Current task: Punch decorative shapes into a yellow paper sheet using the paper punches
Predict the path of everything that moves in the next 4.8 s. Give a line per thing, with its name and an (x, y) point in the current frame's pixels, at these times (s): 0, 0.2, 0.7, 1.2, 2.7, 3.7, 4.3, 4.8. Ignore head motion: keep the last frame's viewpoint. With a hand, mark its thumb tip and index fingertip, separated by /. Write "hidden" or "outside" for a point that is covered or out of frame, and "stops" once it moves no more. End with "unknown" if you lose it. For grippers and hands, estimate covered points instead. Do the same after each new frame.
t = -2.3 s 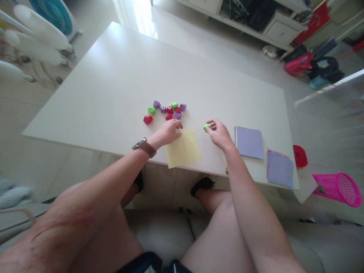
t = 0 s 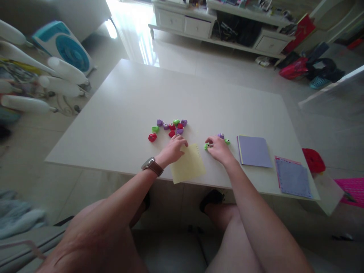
green paper punch: (207, 146) (206, 146) (216, 144) hidden (216, 143) stops
red paper punch: (152, 137) (152, 137) (152, 137) (152, 137) (151, 137) (187, 139) (195, 142) (207, 136)
left hand: (183, 153)/(187, 148) (183, 153)/(187, 148) (182, 153)/(187, 149) (182, 152)/(187, 149) (173, 140)/(179, 138) (190, 142)/(190, 138) (197, 147)/(195, 139) (184, 160)/(186, 147)
right hand: (210, 147)/(205, 145) (208, 146)/(204, 144) (217, 143)/(216, 141) (214, 144)/(212, 142) (210, 144)/(208, 144) (199, 140)/(199, 142) (193, 144)/(194, 141) (202, 139)/(206, 134)

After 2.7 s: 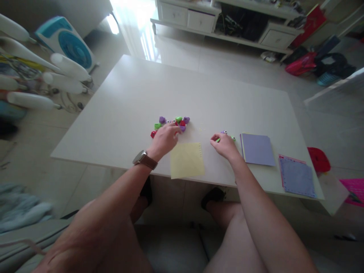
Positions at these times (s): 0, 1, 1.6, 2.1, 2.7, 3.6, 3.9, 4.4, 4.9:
red paper punch: (154, 133) (189, 136) (198, 139) (209, 133) (205, 136) (199, 147) (202, 147) (200, 148) (199, 150)
left hand: (175, 137)/(181, 135) (193, 140)/(193, 136) (199, 144)/(197, 136) (186, 157)/(189, 144) (184, 147)/(184, 148) (180, 147)/(185, 144) (180, 147)/(185, 144) (181, 147)/(186, 143) (181, 145)/(185, 141)
right hand: (212, 141)/(211, 142) (201, 137)/(201, 139) (196, 142)/(197, 138) (205, 136)/(209, 131) (204, 138)/(206, 133) (199, 151)/(194, 148) (202, 150)/(200, 148) (200, 149)/(199, 149) (199, 149)/(200, 150)

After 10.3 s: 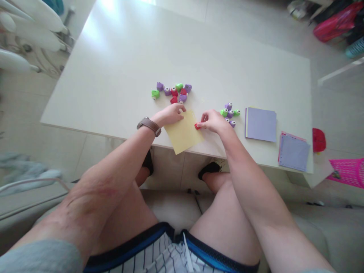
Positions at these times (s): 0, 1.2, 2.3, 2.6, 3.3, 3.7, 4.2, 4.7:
red paper punch: (198, 126) (200, 125) (205, 124) (207, 122) stops
left hand: (182, 120)/(186, 114) (182, 120)/(186, 115) (186, 135)/(191, 115) stops
right hand: (196, 127)/(200, 124) (200, 128)/(197, 126) (206, 127)/(204, 126) (209, 124)/(207, 123) (201, 125)/(202, 125) stops

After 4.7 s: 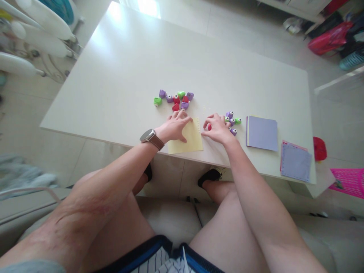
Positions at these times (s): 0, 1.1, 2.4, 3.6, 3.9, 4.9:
left hand: (186, 142)/(192, 122) (186, 142)/(192, 122) (186, 127)/(188, 126) (185, 122)/(187, 121) (184, 122)/(188, 120) (199, 122)/(198, 125)
right hand: (202, 132)/(204, 130) (204, 131)/(205, 130) (209, 128)/(201, 127) (204, 132)/(204, 135) (209, 128)/(204, 129) (199, 123)/(203, 114)

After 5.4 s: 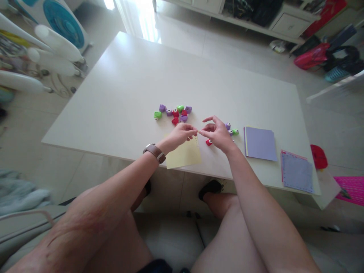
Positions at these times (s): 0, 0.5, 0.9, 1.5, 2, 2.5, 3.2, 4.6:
red paper punch: (209, 142) (209, 142) (209, 142) (216, 137) (219, 134) hidden hidden hidden
green paper punch: (158, 115) (158, 115) (158, 115) (158, 115) (158, 115) (158, 115) (165, 113) (202, 144)
left hand: (199, 132)/(197, 134) (192, 130)/(192, 132) (190, 129)/(192, 131) (184, 126)/(187, 127) (174, 129)/(180, 118) (175, 129)/(179, 122) (168, 118)/(169, 108) (182, 145)/(182, 133)
right hand: (197, 132)/(203, 123) (209, 123)/(214, 121) (211, 122)/(213, 120) (219, 141)/(213, 141) (220, 139)/(216, 140) (215, 138)/(212, 139) (214, 135)/(212, 137) (206, 146)/(203, 144)

